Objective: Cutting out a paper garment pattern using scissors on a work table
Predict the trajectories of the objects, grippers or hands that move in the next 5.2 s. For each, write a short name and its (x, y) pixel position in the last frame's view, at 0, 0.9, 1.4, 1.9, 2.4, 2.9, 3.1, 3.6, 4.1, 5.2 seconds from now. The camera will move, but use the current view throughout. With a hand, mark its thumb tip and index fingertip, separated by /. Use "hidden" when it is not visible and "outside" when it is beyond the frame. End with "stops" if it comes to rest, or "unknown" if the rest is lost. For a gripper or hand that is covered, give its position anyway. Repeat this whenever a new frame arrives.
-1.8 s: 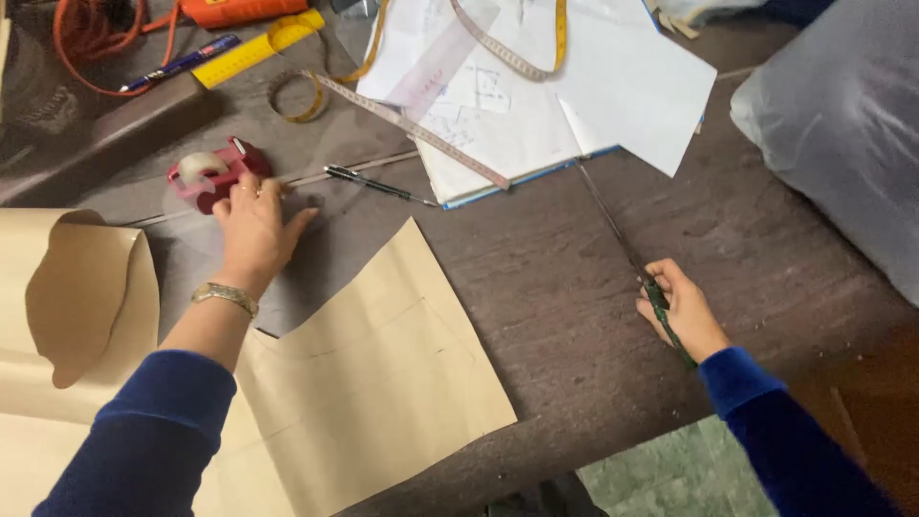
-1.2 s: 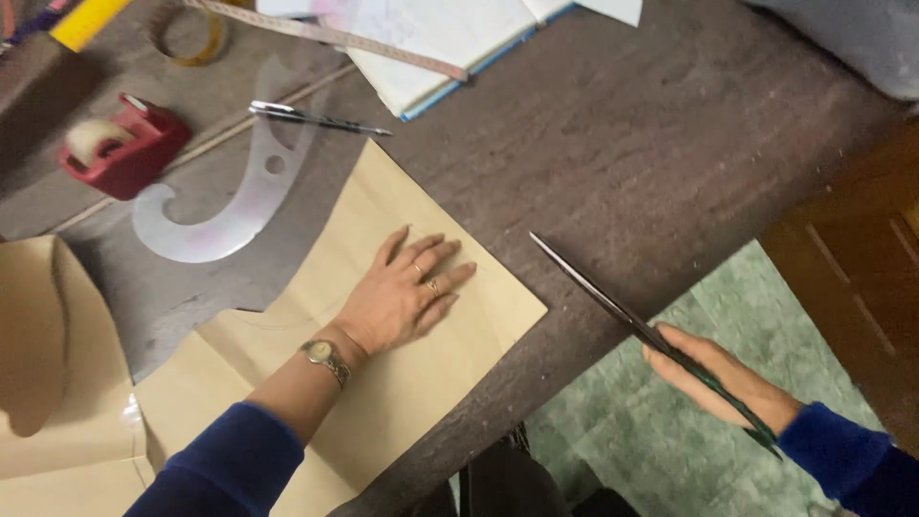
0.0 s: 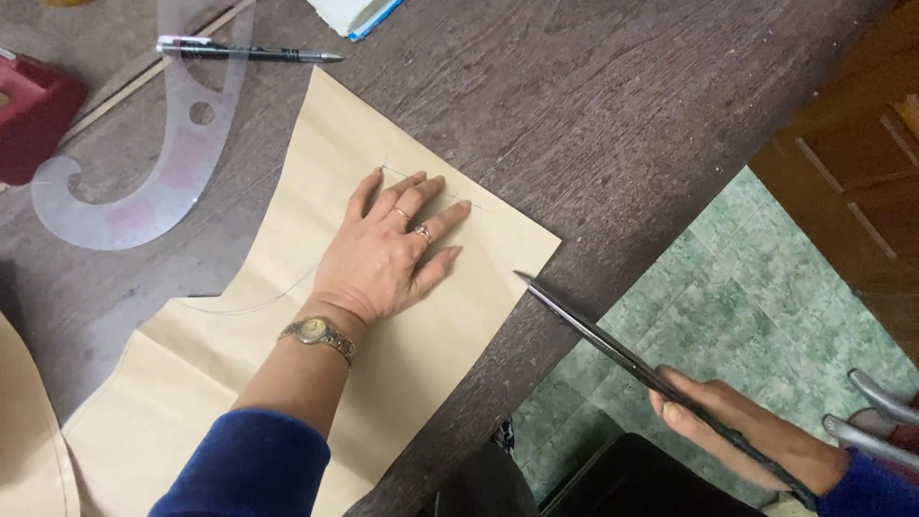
right hand: (657, 403)/(651, 421) (664, 415)/(641, 400) (650, 411)/(661, 436) (650, 411)/(652, 437) (648, 409)/(659, 439) (642, 410)/(647, 443) (644, 415)/(664, 446) (645, 416)/(660, 444) (648, 421)/(634, 431) (645, 421)/(671, 448)

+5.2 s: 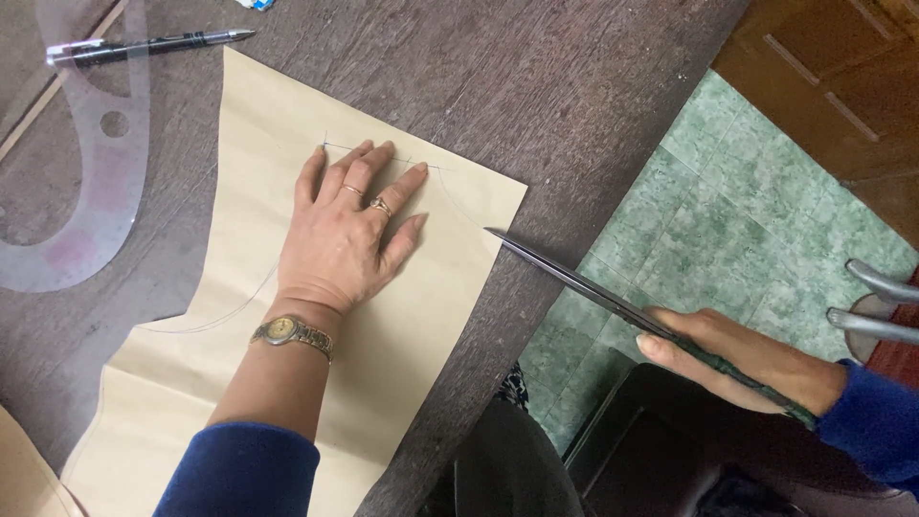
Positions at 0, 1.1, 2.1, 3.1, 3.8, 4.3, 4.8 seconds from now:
green-handled tailor's scissors: (646, 323) (629, 320) (614, 323) (600, 325) (577, 334) (566, 339) (553, 339)
right hand: (641, 346)/(670, 367) (622, 337)/(643, 369) (601, 339)/(578, 355) (584, 341)/(616, 378) (565, 349)/(581, 384) (552, 350)/(579, 390) (539, 352)/(554, 396)

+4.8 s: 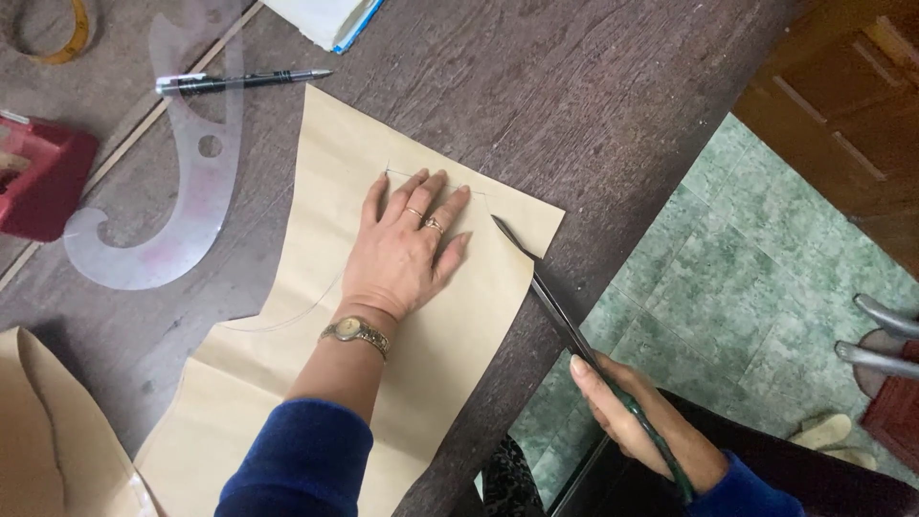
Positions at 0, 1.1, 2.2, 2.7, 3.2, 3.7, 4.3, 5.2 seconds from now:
green-handled tailor's scissors: (584, 352) (566, 354) (551, 356) (543, 357) (534, 356) (527, 352) (516, 348) (518, 340)
right hand: (572, 363)/(585, 404) (549, 353)/(569, 403) (537, 354)/(549, 404) (526, 353)/(549, 409) (520, 351)/(517, 404) (512, 346)/(518, 398) (500, 339)/(502, 393) (499, 315)/(508, 378)

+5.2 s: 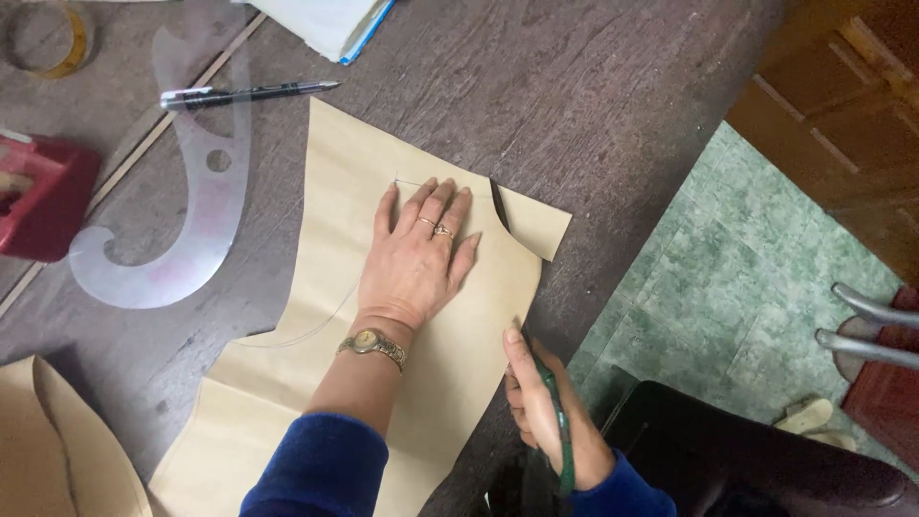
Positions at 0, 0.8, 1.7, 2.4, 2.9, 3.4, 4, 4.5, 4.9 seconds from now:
green-handled tailor's scissors: (528, 345) (639, 216) (622, 203) (620, 203) (619, 203) (616, 202) (620, 201) (592, 200) (590, 200)
left hand: (476, 236)/(466, 192) (444, 215)/(406, 187) (419, 228)/(409, 188) (421, 229)/(409, 188) (420, 227)/(408, 190) (420, 228)/(408, 189) (418, 228)/(406, 189) (421, 229)/(393, 188) (421, 228)/(393, 188)
right hand: (510, 321)/(520, 383) (673, 229)/(632, 218) (633, 221)/(630, 238) (630, 219)/(617, 235) (632, 222)/(630, 240) (645, 215)/(607, 190) (639, 211)/(606, 212) (588, 212)/(557, 219) (587, 210)/(556, 218)

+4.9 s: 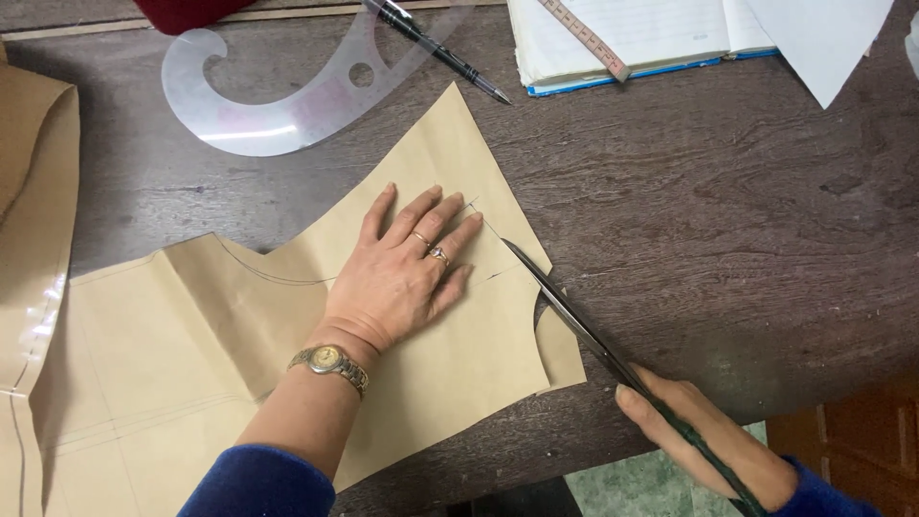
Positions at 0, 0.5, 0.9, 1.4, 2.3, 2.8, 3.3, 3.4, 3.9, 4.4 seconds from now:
green-handled tailor's scissors: (626, 376) (607, 357) (605, 355) (591, 339) (628, 340) (587, 351) (724, 277) (742, 287) (708, 369) (761, 325)
flat tan paper bodice pattern: (302, 352) (302, 352) (302, 352) (302, 352) (302, 352) (302, 352) (283, 385) (280, 382) (288, 359) (355, 393)
curled, taped tan paper pattern piece: (32, 266) (32, 266) (32, 266) (32, 266) (32, 266) (32, 266) (32, 266) (32, 266) (32, 266) outside
left hand: (468, 268)/(478, 217) (468, 267)/(462, 207) (467, 265)/(462, 208) (464, 265)/(455, 212) (465, 263)/(453, 227) (466, 268)/(459, 233) (428, 438)/(403, 365) (420, 435)/(392, 358) (428, 404)/(420, 336) (231, 364)/(104, 351)
right hand: (617, 385)/(581, 359) (591, 366)/(587, 397) (588, 366)/(594, 403) (579, 349)/(567, 376) (612, 350)/(630, 324) (562, 373)/(599, 357) (704, 307)/(729, 289) (703, 317)/(737, 317) (708, 404)/(734, 402) (783, 346)/(743, 317)

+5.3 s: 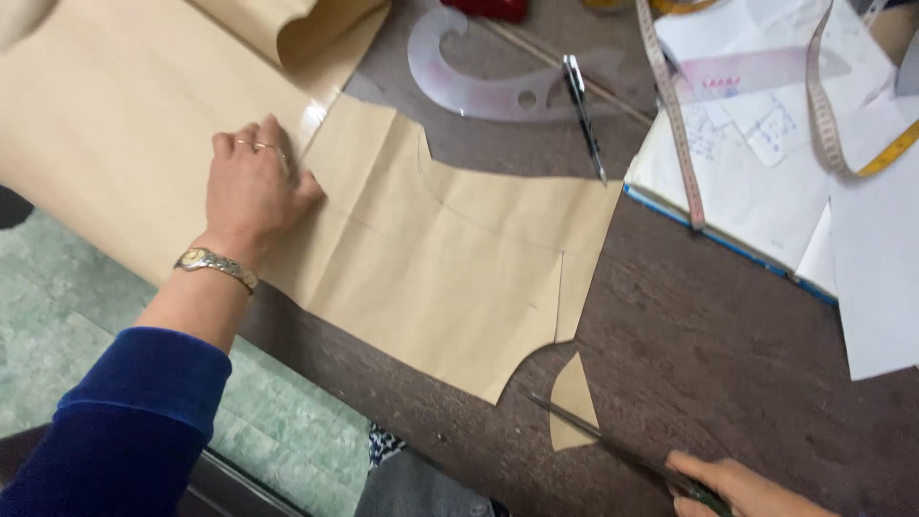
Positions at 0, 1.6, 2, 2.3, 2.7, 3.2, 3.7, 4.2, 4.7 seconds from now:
green-handled tailor's scissors: (663, 474) (650, 503) (651, 494) (651, 470) (632, 453) (617, 445) (615, 449) (626, 455) (657, 494)
flat tan paper bodice pattern: (376, 237) (376, 237) (376, 237) (352, 233) (348, 229) stops
curled, taped tan paper pattern piece: (194, 93) (733, 26) (694, 143) stops
left hand: (308, 173)/(270, 128) outside (484, 222)/(514, 182) (462, 355)/(490, 329) (452, 365)/(496, 341) (449, 361)/(494, 342) (447, 360)/(493, 342) (448, 362)/(497, 343) (453, 351)/(495, 339)
right hand: (669, 495)/(653, 460) outside/(643, 486) outside/(656, 486) (694, 513)/(654, 473) (651, 480)/(634, 490) (625, 473)/(633, 486) (615, 476)/(626, 489) (629, 485)/(636, 494) outside/(656, 514)

